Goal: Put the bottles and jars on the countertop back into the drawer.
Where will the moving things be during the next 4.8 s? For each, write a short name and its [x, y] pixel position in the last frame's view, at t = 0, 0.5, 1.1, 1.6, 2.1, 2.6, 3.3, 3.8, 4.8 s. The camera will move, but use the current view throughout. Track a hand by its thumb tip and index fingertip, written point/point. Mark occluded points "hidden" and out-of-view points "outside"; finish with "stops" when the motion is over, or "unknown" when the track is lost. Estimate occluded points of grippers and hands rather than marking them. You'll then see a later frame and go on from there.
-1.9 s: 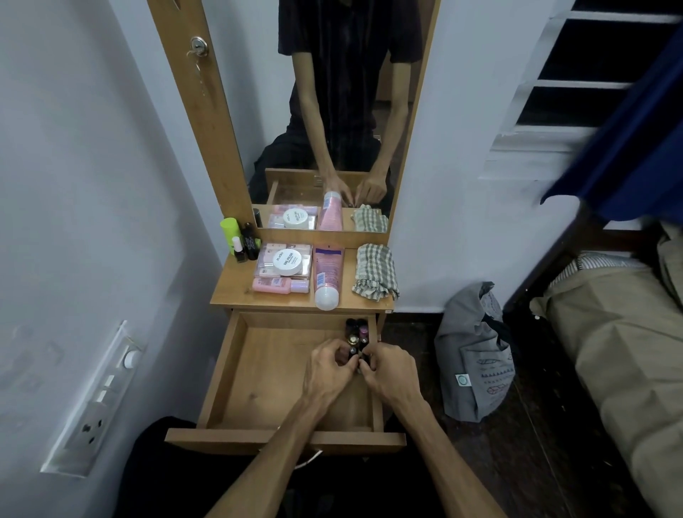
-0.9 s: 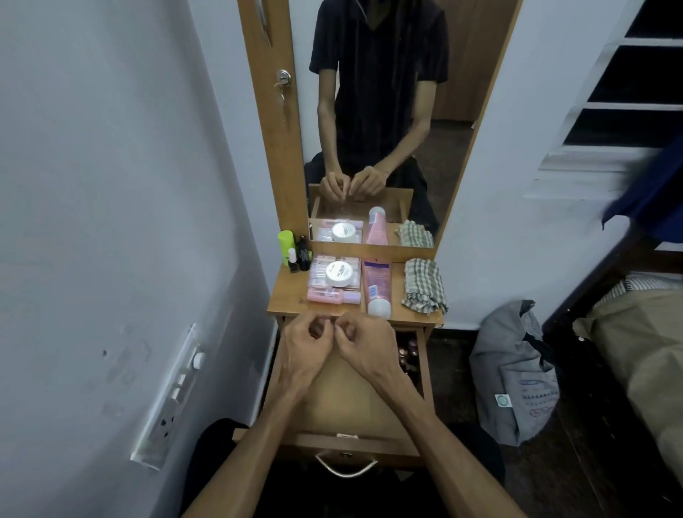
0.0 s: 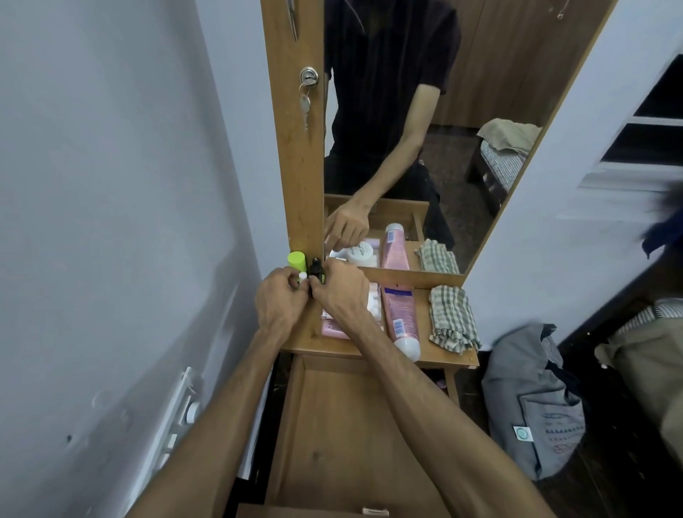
white-capped nail polish bottle: [303, 281] [301, 286] [302, 350] [386, 423] [432, 435] [435, 434] [437, 435] hidden hidden
dark nail polish bottle with black cap: [316, 273] [315, 277] [319, 340] [403, 413] [447, 429] [449, 431] [450, 435] hidden hidden
left hand: [305, 279]/[299, 275] [304, 282]/[300, 288] [306, 355]/[303, 357] [391, 430]/[386, 435] [438, 445]/[432, 446] [442, 442]/[438, 437] [439, 444]/[433, 435] [361, 377]/[363, 375] [303, 263]/[287, 256]
right hand: [312, 275]/[326, 277] [308, 279]/[317, 271] [314, 348]/[322, 343] [402, 427]/[408, 422] [450, 441]/[455, 433] [450, 442]/[456, 435] [447, 444]/[454, 424] [382, 383]/[380, 381] [307, 259]/[319, 266]

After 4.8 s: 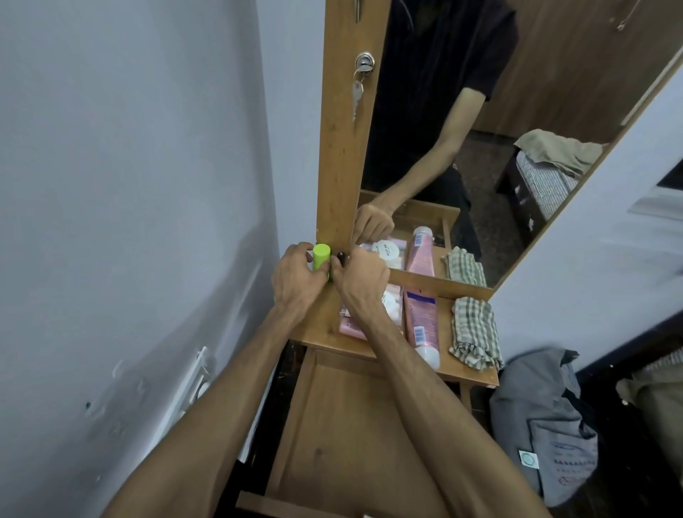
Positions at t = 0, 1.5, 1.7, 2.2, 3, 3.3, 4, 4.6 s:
lime green bottle: [321, 260] [338, 385] [370, 420] [432, 483] [435, 470] [435, 472] [431, 478] [431, 478]
green nail polish bottle with black cap: [340, 260] [358, 382] [389, 415] [451, 479] [458, 469] [459, 471] hidden hidden
left hand: [329, 257]/[312, 248] [349, 385]/[334, 376] [381, 425]/[365, 414] [447, 500]/[433, 477] [449, 495]/[439, 474] [447, 497]/[436, 475] [420, 454]/[421, 444] [396, 367]/[394, 362]
right hand: [333, 253]/[344, 261] [357, 377]/[367, 375] [389, 409]/[398, 410] [452, 472]/[463, 475] [452, 476]/[461, 471] [453, 481]/[461, 473] [454, 464]/[454, 462] [417, 361]/[448, 346]

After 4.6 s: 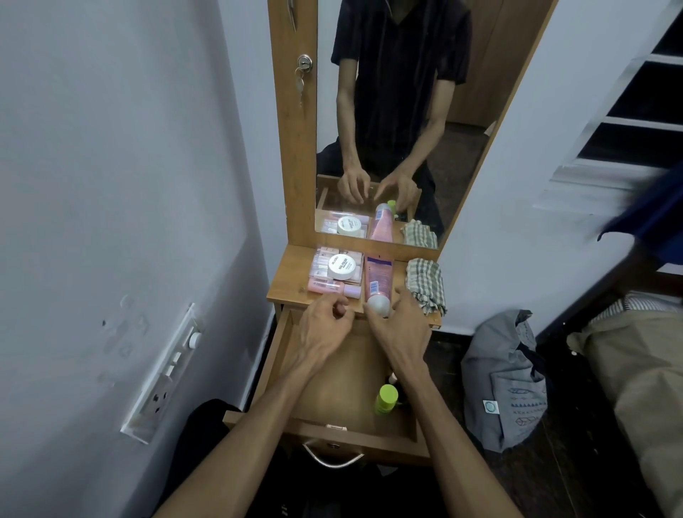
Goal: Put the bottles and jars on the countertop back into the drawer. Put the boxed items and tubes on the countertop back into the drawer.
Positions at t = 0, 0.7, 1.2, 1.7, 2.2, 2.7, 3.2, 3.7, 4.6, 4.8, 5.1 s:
large pink tube with white cap: [379, 284] [390, 303] [360, 350] [328, 385] [322, 402] [325, 410] stops
small pink bottle: [334, 287] [334, 287] [334, 287] [334, 287] [334, 287] [334, 287] [334, 287] [334, 288] [318, 370] [316, 373] [311, 386]
left hand: [350, 309]/[350, 306] [365, 306]/[365, 305] [324, 308]/[313, 291] [304, 362]/[306, 362] [308, 384]/[306, 379] [308, 394]/[310, 383] [312, 306]/[315, 306] [317, 283]/[311, 275] [301, 364]/[302, 359] [302, 376]/[299, 366] [302, 384]/[291, 378]
right hand: [365, 301]/[393, 291] [391, 321]/[404, 315] [374, 376]/[383, 354] [348, 403]/[349, 372] [351, 406]/[347, 386] [356, 412]/[346, 392] [353, 308]/[351, 309] [352, 301]/[356, 287] [335, 384]/[336, 375] [331, 383]/[337, 374] [323, 393]/[326, 386]

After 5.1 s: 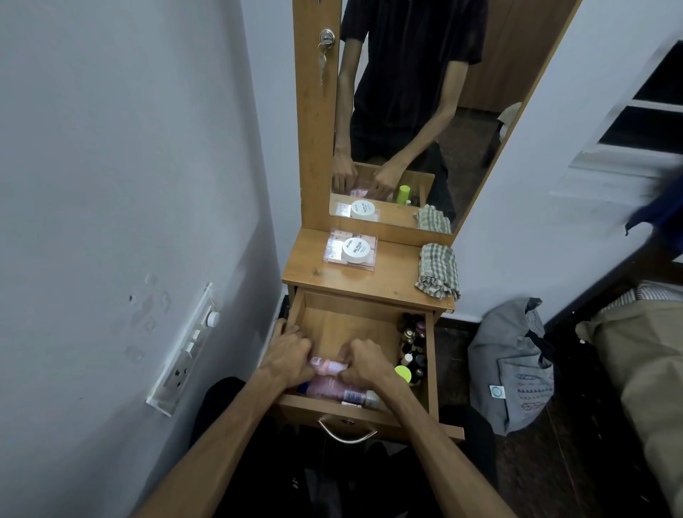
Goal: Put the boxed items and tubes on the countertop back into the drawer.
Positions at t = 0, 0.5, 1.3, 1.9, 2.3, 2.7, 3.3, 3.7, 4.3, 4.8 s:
round white jar: [355, 249] [355, 249] [356, 248] [365, 245] [375, 263] [325, 325] [330, 339] [308, 340] stops
left hand: [317, 364]/[306, 357] [318, 362]/[307, 363] [334, 256]/[334, 256] [331, 252]/[326, 254] [333, 256]/[329, 252] [331, 273]/[330, 264] [328, 289]/[324, 260] [316, 289]/[321, 262] [325, 272]/[322, 260] [333, 255]/[338, 256]
right hand: [338, 373]/[341, 366] [324, 370]/[330, 365] [358, 257]/[373, 248] [352, 249]/[371, 236] [360, 267]/[377, 252] [316, 339]/[322, 323] [319, 351]/[332, 336] [293, 346]/[311, 337] [350, 287]/[347, 289] [364, 257]/[363, 265]

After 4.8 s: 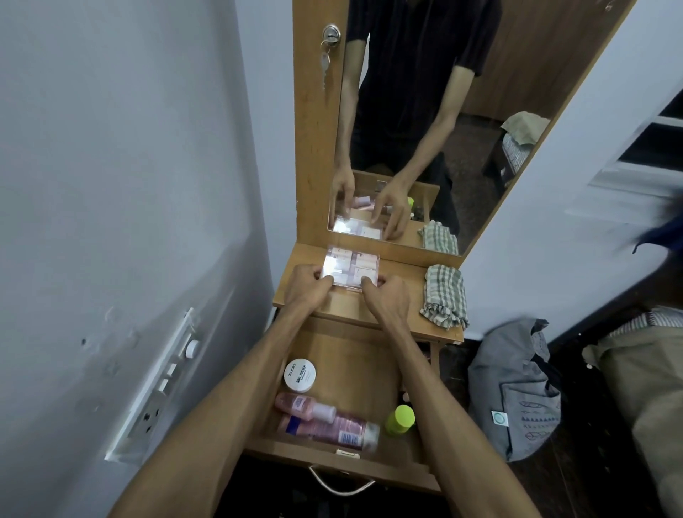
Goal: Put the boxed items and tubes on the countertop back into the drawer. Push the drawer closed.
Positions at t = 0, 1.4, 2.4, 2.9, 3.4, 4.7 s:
wooden drawer: [350, 398] [350, 398] [350, 398] [350, 398] [350, 398] [354, 382]
clear plastic box with pink contents: [350, 268] [349, 378] [353, 368] [356, 378] [363, 417] [363, 417]
left hand: [330, 278]/[336, 278] [318, 377]/[320, 382] [326, 370]/[324, 373] [329, 366]/[323, 360] [286, 401]/[285, 390] [264, 406]/[244, 398]
right hand: [365, 280]/[364, 288] [369, 385]/[379, 390] [366, 379]/[373, 374] [367, 383]/[369, 375] [396, 425]/[392, 431] [439, 449]/[452, 452]

